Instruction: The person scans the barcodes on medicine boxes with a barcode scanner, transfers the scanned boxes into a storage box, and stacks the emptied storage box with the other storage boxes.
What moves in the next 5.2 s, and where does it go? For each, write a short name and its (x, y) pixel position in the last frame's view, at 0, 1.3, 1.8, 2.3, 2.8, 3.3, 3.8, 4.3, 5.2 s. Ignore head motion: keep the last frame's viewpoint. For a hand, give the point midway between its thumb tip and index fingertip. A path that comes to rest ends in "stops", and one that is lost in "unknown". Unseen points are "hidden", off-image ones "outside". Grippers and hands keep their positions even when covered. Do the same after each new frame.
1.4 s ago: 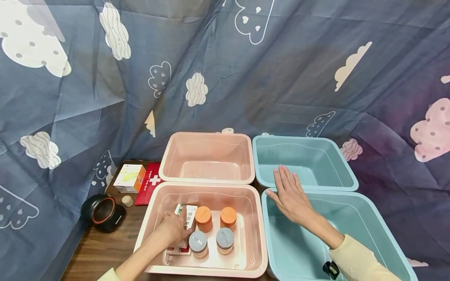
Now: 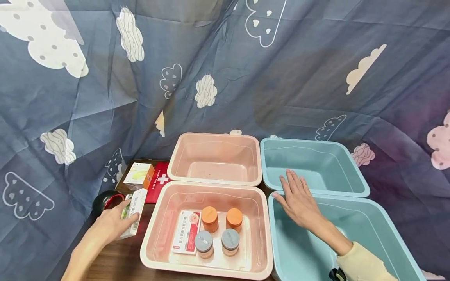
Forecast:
white and green medicine box: (134, 211) (132, 212) (135, 187) (192, 149) (206, 154) (201, 157) (201, 173) (197, 169) (197, 169)
left hand: (140, 206) (140, 216) (142, 188) (200, 150) (215, 159) (209, 158) (211, 162) (204, 185) unknown

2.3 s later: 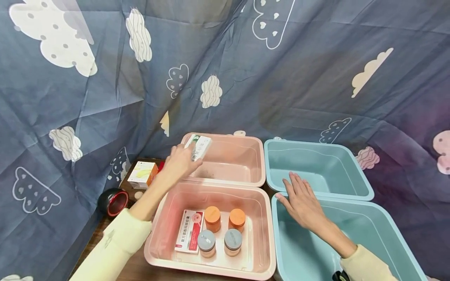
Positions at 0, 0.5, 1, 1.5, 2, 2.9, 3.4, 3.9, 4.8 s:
white and green medicine box: (196, 149) (210, 155) (205, 157) (204, 173) (201, 169) stops
white and red medicine box: (189, 231) (189, 231) (189, 231) (189, 231) (189, 231) hidden hidden hidden (138, 195)
left hand: (205, 150) (218, 159) (212, 158) (215, 163) (208, 185) unknown

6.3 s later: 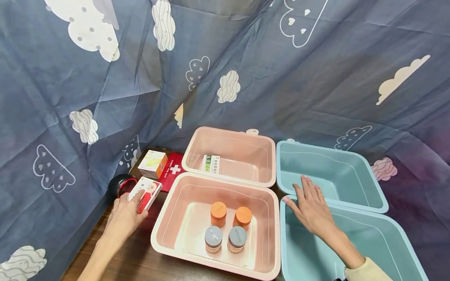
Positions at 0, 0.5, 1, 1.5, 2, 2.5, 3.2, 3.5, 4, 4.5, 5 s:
white and red medicine box: (144, 196) (142, 198) (151, 167) (207, 145) (213, 155) (212, 157) (211, 161) stops
orange bottle with orange cap: (218, 214) (218, 214) (218, 214) (218, 214) (218, 214) (218, 214) (218, 214) (218, 214) (218, 214) (218, 214) (202, 199)
left hand: (152, 202) (150, 203) (160, 173) (216, 150) (223, 160) (221, 161) (242, 161) (241, 196) (227, 212) (226, 212) (210, 198)

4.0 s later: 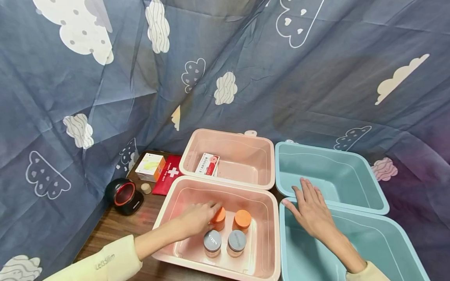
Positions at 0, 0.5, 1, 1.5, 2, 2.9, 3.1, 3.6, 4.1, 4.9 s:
orange bottle with orange cap: (218, 219) (216, 217) (199, 204) (124, 197) (131, 196) (157, 161) (199, 146) (271, 142) (295, 151) (297, 162)
left hand: (225, 215) (224, 214) (207, 202) (131, 191) (137, 189) (169, 153) (210, 141) (284, 135) (308, 143) (306, 159)

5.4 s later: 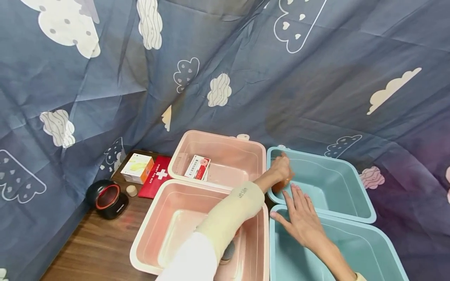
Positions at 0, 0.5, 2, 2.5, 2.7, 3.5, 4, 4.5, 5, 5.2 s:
orange bottle with orange cap: (281, 184) (292, 190) stops
bottle with grey cap: (201, 253) (201, 253) (202, 251) (205, 243) (203, 229) (116, 202) (118, 202) (117, 202) (128, 199) (130, 201)
left hand: (294, 161) (281, 135) (216, 247) (217, 242) (216, 225) (127, 196) (127, 195) (127, 193) (138, 192) (138, 192)

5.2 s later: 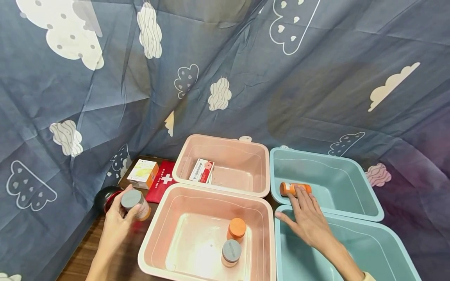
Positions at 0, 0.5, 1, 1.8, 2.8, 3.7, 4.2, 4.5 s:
bottle with grey cap: (136, 205) (140, 174) (195, 137) (289, 154) (294, 164) (288, 180) (284, 190) (284, 190)
left hand: (143, 196) (149, 166) (205, 129) (302, 144) (307, 154) (298, 172) (297, 162) (288, 188)

